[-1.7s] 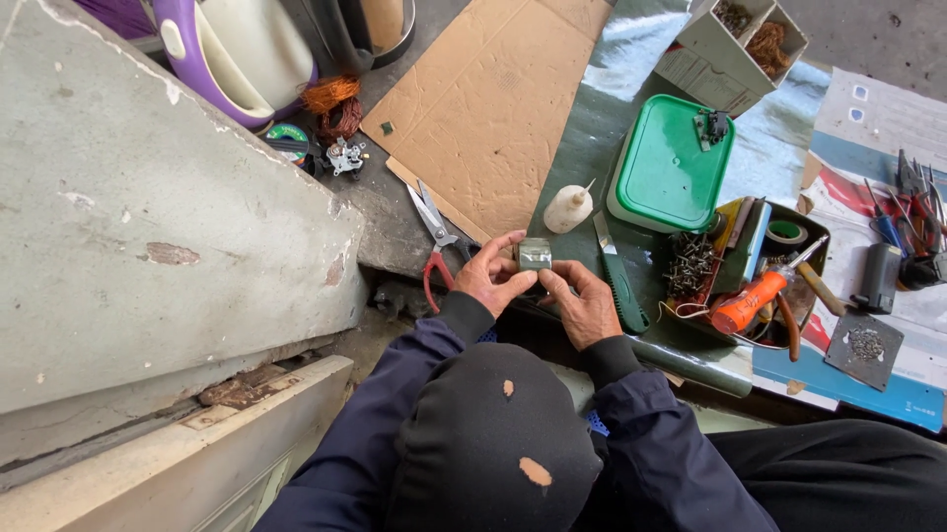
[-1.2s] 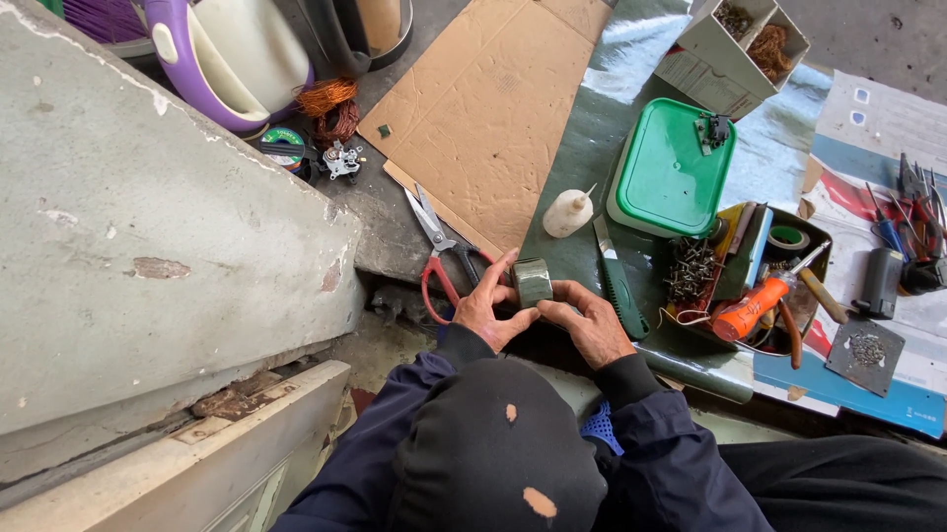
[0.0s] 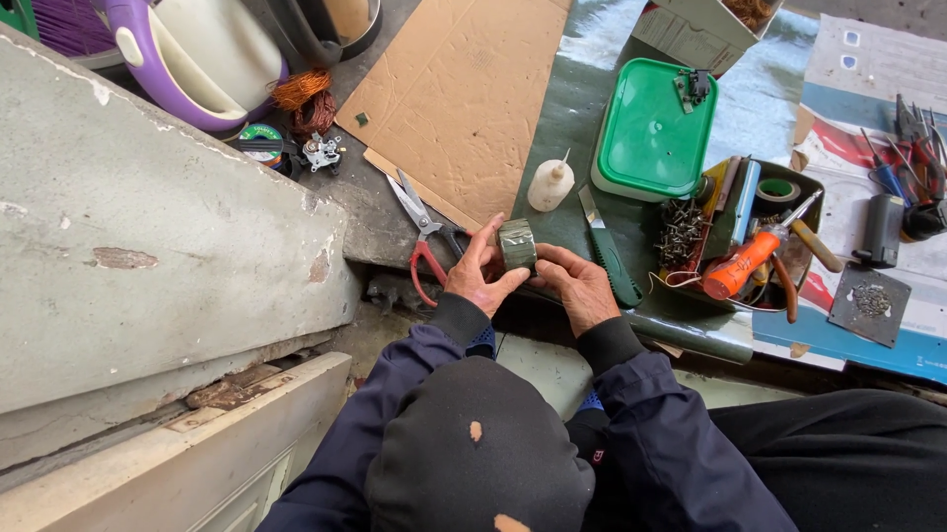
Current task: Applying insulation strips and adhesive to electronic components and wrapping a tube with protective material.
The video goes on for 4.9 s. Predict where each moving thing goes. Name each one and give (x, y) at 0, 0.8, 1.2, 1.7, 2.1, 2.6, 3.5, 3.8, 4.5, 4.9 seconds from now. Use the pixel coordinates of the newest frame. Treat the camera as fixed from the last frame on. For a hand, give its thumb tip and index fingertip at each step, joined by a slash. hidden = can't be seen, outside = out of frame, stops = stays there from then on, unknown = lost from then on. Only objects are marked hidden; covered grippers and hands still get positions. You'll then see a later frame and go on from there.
dark green wrapped toroidal core: (516, 247) (521, 247) (524, 258) (520, 262) (498, 264) (509, 276) (526, 275) (535, 290) (542, 299) (542, 274)
white glue squeeze bottle: (550, 185) (550, 185) (550, 185) (550, 185) (550, 185) (550, 185) (609, 364) (616, 365) (627, 343) (637, 321)
left hand: (529, 271)/(503, 215) (520, 259)/(501, 211) (523, 297)/(511, 229) (502, 325)/(515, 306) (486, 275)/(462, 230) (494, 267)/(471, 243) (487, 266)/(502, 241) (509, 281)/(516, 253) (526, 278)/(526, 265) (542, 252)/(526, 239)
right hand: (538, 264)/(534, 247) (539, 263)/(537, 248) (556, 271)/(540, 264) (536, 326)/(544, 281) (515, 231)/(508, 248) (532, 247)/(591, 210) (595, 380)/(624, 326) (599, 381)/(632, 325) (611, 356)/(635, 319) (610, 335)/(637, 297)

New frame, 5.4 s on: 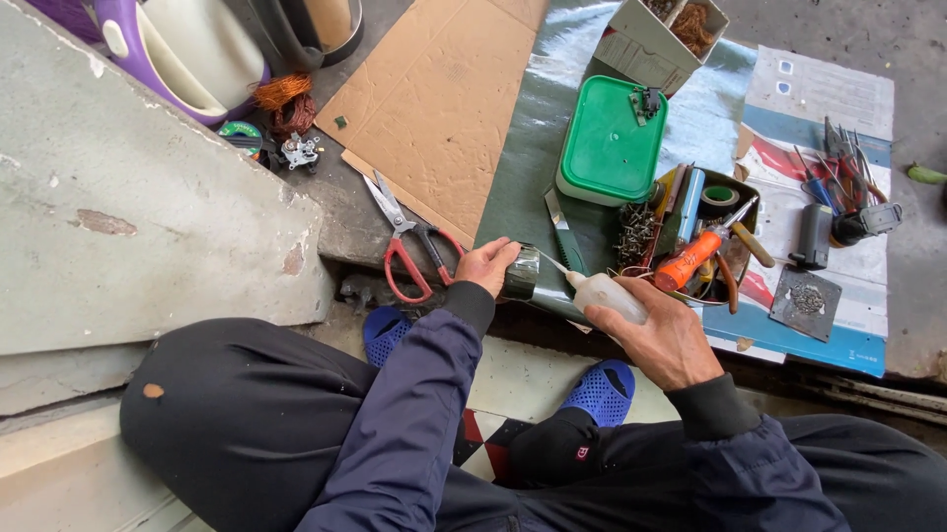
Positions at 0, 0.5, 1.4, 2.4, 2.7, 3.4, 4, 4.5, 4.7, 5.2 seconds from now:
white glue squeeze bottle: (608, 300) (597, 294) (589, 290) (585, 288) (585, 289) (602, 289) (494, 157) (487, 176) stops
left hand: (521, 246)/(508, 240) (530, 248)/(515, 245) (528, 242)/(515, 245) (529, 241)/(516, 245) (531, 242)/(518, 245) (515, 234)/(502, 242) (515, 248)/(511, 266) (510, 263)/(514, 284) (515, 272)/(518, 279) (522, 278)/(516, 279)
right hand: (587, 307)/(610, 283) (578, 305)/(602, 280) (572, 299)/(594, 282) (564, 296)/(586, 281) (565, 296)/(587, 283) (583, 285)/(601, 272) (489, 178)/(510, 142) (501, 307)/(532, 277) (512, 297)/(542, 260) (514, 297)/(538, 261)

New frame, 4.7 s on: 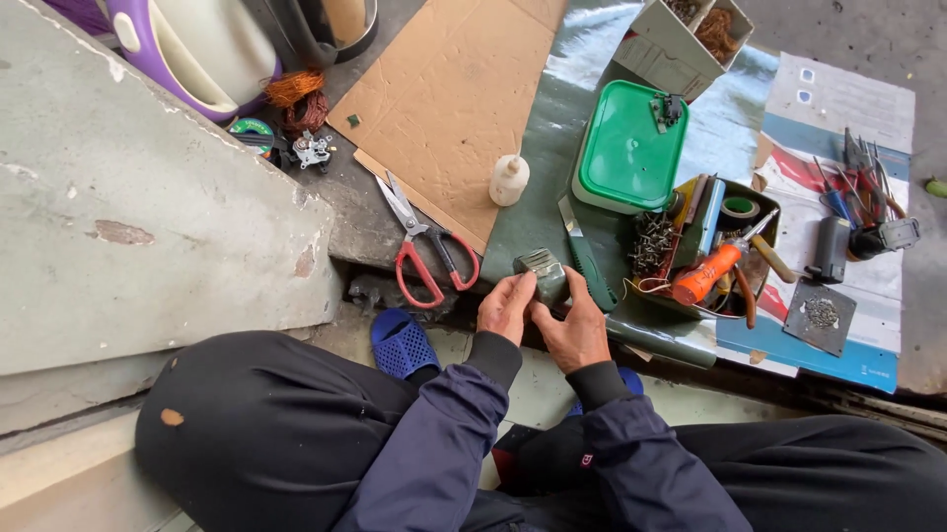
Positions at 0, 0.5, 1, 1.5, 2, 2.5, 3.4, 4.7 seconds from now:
dark green wrapped toroidal core: (542, 276) (540, 273) (537, 273) (536, 273) (538, 273) (539, 274) (539, 280) (553, 332)
left hand: (535, 274)/(536, 280) (543, 280)/(535, 280) (538, 277)/(529, 281) (538, 276)/(529, 283) (544, 276)/(530, 288) (555, 277)/(527, 291) (529, 260)/(527, 279) (504, 273)/(529, 314)
right hand: (533, 300)/(563, 263) (535, 300)/(559, 263) (535, 301)/(558, 264) (535, 302)/(557, 265) (536, 302)/(562, 265) (538, 306)/(559, 267) (531, 305)/(555, 273) (510, 386)/(580, 283)

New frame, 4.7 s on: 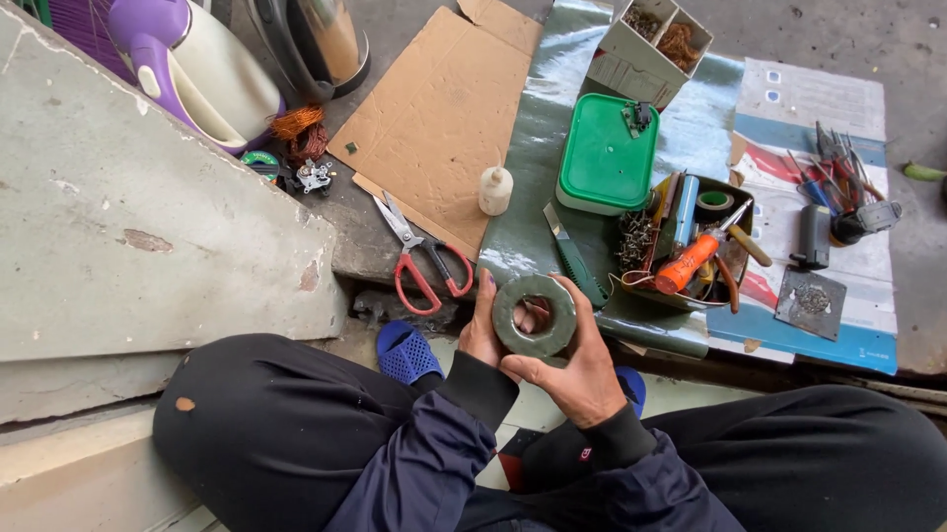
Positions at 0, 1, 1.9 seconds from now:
dark green wrapped toroidal core: (534, 316) (528, 346) (527, 350)
left hand: (487, 267)/(512, 303) (480, 300)/(514, 317) (498, 310)/(518, 333)
right hand: (497, 366)/(556, 271) (543, 326)/(540, 307) (533, 336)/(539, 307)

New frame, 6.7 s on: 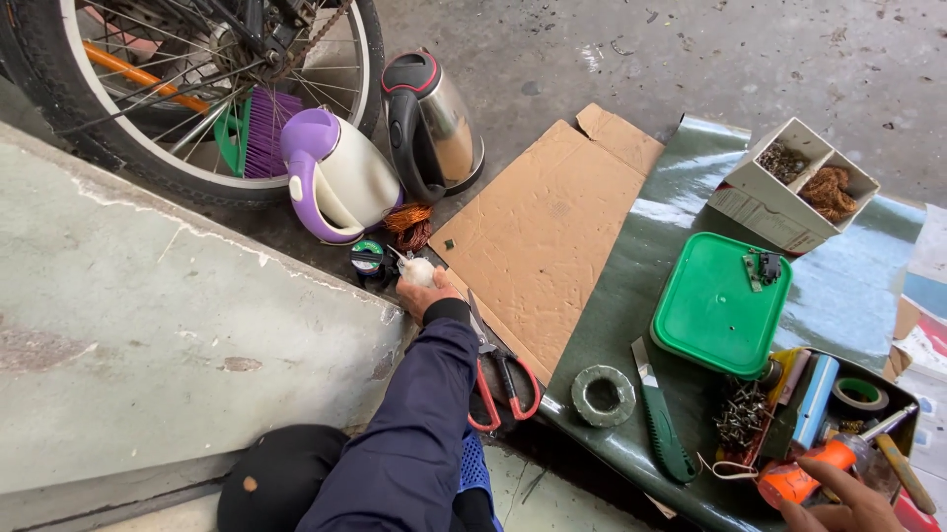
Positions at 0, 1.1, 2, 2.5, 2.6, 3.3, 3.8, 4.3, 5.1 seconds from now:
dark green wrapped toroidal core: (602, 396) (602, 396) (587, 381) (597, 499) (591, 512) outside (562, 530) (568, 531) (548, 498)
white glue squeeze bottle: (417, 275) (418, 295) stops
left hand: (438, 270)/(407, 276) (564, 443)/(575, 469) (609, 407)/(592, 387) (577, 494)/(589, 491) (570, 508)/(583, 501) (569, 475)/(569, 463) (547, 457)/(556, 475) (546, 450)/(553, 478) (514, 444)/(531, 431)

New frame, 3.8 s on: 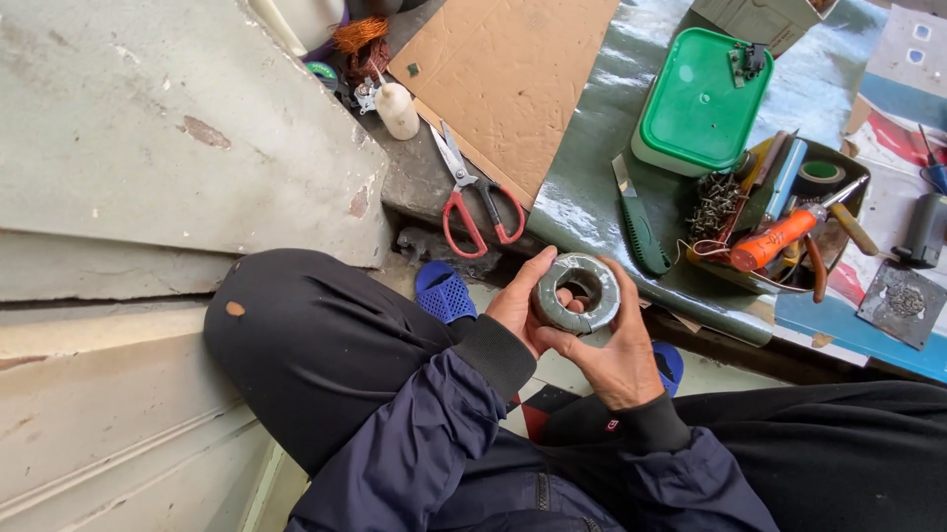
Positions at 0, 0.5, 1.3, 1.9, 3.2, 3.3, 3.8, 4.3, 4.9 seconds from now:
dark green wrapped toroidal core: (576, 294) (581, 295) (556, 281) (596, 305) (642, 322) (642, 325) (639, 333) (625, 312) (582, 183)
left hand: (555, 246)/(558, 272) (551, 245)/(556, 274) (517, 250)/(531, 242) (577, 282)/(582, 278) (643, 370)/(635, 327) (643, 371)/(632, 333) (641, 376)/(629, 344) (629, 350)/(610, 315) (596, 206)/(574, 201)
right hand: (529, 337)/(597, 255) (527, 338)/(591, 257) (595, 296)/(581, 270) (588, 308)/(582, 305) (625, 310)/(626, 280) (622, 312)/(625, 282) (620, 319)/(620, 293) (615, 310)/(596, 298) outside

